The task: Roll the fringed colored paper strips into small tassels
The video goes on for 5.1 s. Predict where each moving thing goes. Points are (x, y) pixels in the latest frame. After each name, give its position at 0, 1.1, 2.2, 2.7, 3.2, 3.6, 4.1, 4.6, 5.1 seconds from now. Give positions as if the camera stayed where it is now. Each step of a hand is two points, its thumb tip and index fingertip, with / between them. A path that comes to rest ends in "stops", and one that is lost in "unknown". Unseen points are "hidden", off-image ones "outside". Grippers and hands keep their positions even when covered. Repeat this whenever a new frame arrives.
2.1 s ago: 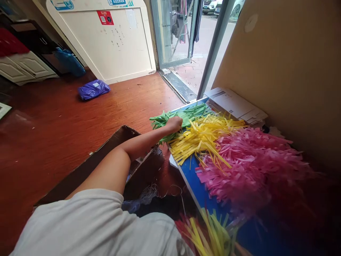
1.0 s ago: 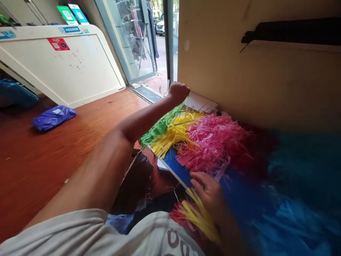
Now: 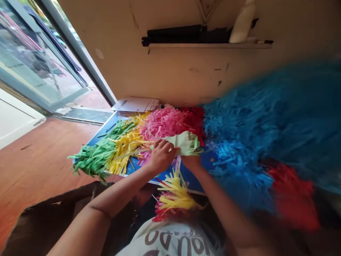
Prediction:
light green fringed paper strip: (181, 143) (197, 162) (197, 166) (197, 166) (197, 167) (198, 164) stops
right hand: (184, 145)/(183, 140) (204, 167)/(204, 170) (202, 162)/(203, 164) (202, 162)/(204, 164) (202, 161)/(204, 164) (203, 169)/(201, 169) (201, 168)/(200, 168) (203, 163)/(207, 167) (204, 163)/(203, 163)

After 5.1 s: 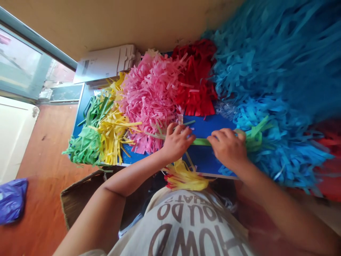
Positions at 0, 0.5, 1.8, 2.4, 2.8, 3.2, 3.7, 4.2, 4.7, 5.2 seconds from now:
light green fringed paper strip: (201, 142) (200, 141) (200, 142) (200, 139) (198, 139) (197, 139) (199, 139) (200, 138) (197, 138) (193, 195)
left hand: (190, 140)/(191, 139) (194, 142)/(192, 144) (192, 145)/(191, 145) (195, 141)/(192, 141) (191, 138)/(189, 140) (188, 138)/(186, 139) (186, 139)/(184, 139) (189, 141)/(195, 140) (193, 139)/(191, 139) (188, 177)/(194, 171)
right hand: (213, 141)/(211, 141) (204, 141)/(204, 142) (209, 142)/(209, 145) (206, 140)/(208, 142) (206, 138)/(206, 141) (207, 138)/(208, 140) (211, 138)/(213, 141) (212, 137)/(214, 140) (198, 137)/(200, 142) (191, 182)/(195, 171)

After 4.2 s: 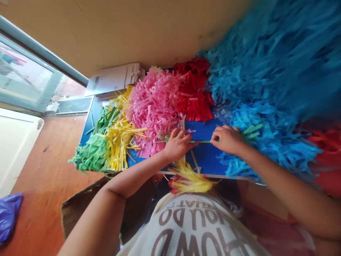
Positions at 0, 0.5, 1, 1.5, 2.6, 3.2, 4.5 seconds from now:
light green fringed paper strip: (201, 142) (198, 141) (198, 186) (192, 188) (177, 188) (191, 186) (199, 179)
thin white string: hidden hidden hidden hidden (216, 168) (216, 192) (217, 172)
left hand: (192, 144)/(196, 143) (195, 142)/(193, 143) (193, 168)/(198, 164) (199, 172)/(201, 168) (188, 161)/(189, 158) (200, 165)/(201, 162) (213, 178)/(214, 174)
right hand: (213, 140)/(214, 142) (199, 140)/(201, 144) (196, 172)/(199, 166) (199, 166)/(203, 168) (228, 128)/(224, 126) (205, 163)/(208, 156) (219, 174)/(223, 167)

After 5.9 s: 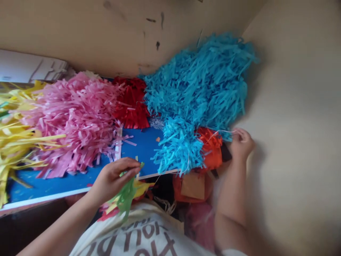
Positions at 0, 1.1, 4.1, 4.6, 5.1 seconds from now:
light green fringed paper strip: (127, 192) (134, 194) (120, 209) (123, 207) (123, 207)
orange fringed paper strip: hidden hidden (244, 146) (141, 165) (136, 152)
thin white string: (209, 137) (148, 173) (171, 187) (159, 194) (159, 194)
left hand: (141, 168)/(143, 168) (125, 173)/(128, 170) (162, 194)/(165, 194) (131, 156)/(140, 138) (135, 167)/(139, 157)
right hand: (234, 132)/(232, 129) (137, 171)/(139, 175) (260, 128)/(260, 132) (127, 155)/(128, 157) (123, 139)/(128, 139)

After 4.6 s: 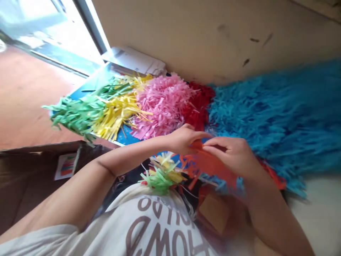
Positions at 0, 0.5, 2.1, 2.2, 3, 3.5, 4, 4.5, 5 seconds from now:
orange fringed paper strip: (208, 161) (195, 147) (200, 147) (200, 154) (190, 149) stops
left hand: (199, 149)/(210, 138) (193, 158)/(197, 153) (183, 149)/(189, 143) (186, 152)/(190, 147) (183, 149)/(184, 145) (183, 143)/(180, 145) (185, 142)/(185, 142) (185, 152)/(184, 150) (182, 144)/(178, 145)
right hand: (205, 148)/(201, 149) (189, 132)/(190, 133) (216, 161)/(214, 156) (225, 171)/(223, 167) (194, 152)/(193, 153) (196, 147)/(197, 151) (200, 146)/(202, 149) (196, 151)/(194, 153) (198, 150)/(198, 153)

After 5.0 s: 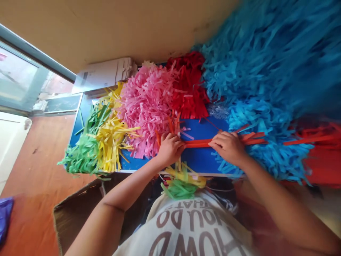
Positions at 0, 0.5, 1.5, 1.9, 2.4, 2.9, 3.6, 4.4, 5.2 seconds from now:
orange fringed paper strip: (198, 144) (198, 142) (199, 143) (197, 143) (195, 142) (196, 142) (198, 143) (198, 159) (184, 190)
left hand: (186, 145)/(185, 147) (187, 141)/(185, 141) (186, 145)/(185, 146) (185, 143)/(182, 145) (190, 145)/(189, 145) (188, 145)/(190, 145) (186, 142)/(184, 143) (187, 150)/(193, 151) (187, 173)/(189, 168)
right hand: (210, 143)/(212, 146) (211, 136)/(217, 140) (211, 141)/(214, 144) (211, 139)/(214, 143) (201, 141)/(201, 144) (204, 142)/(203, 144) (209, 141)/(212, 144) (196, 149)/(193, 151) (190, 167)/(194, 159)

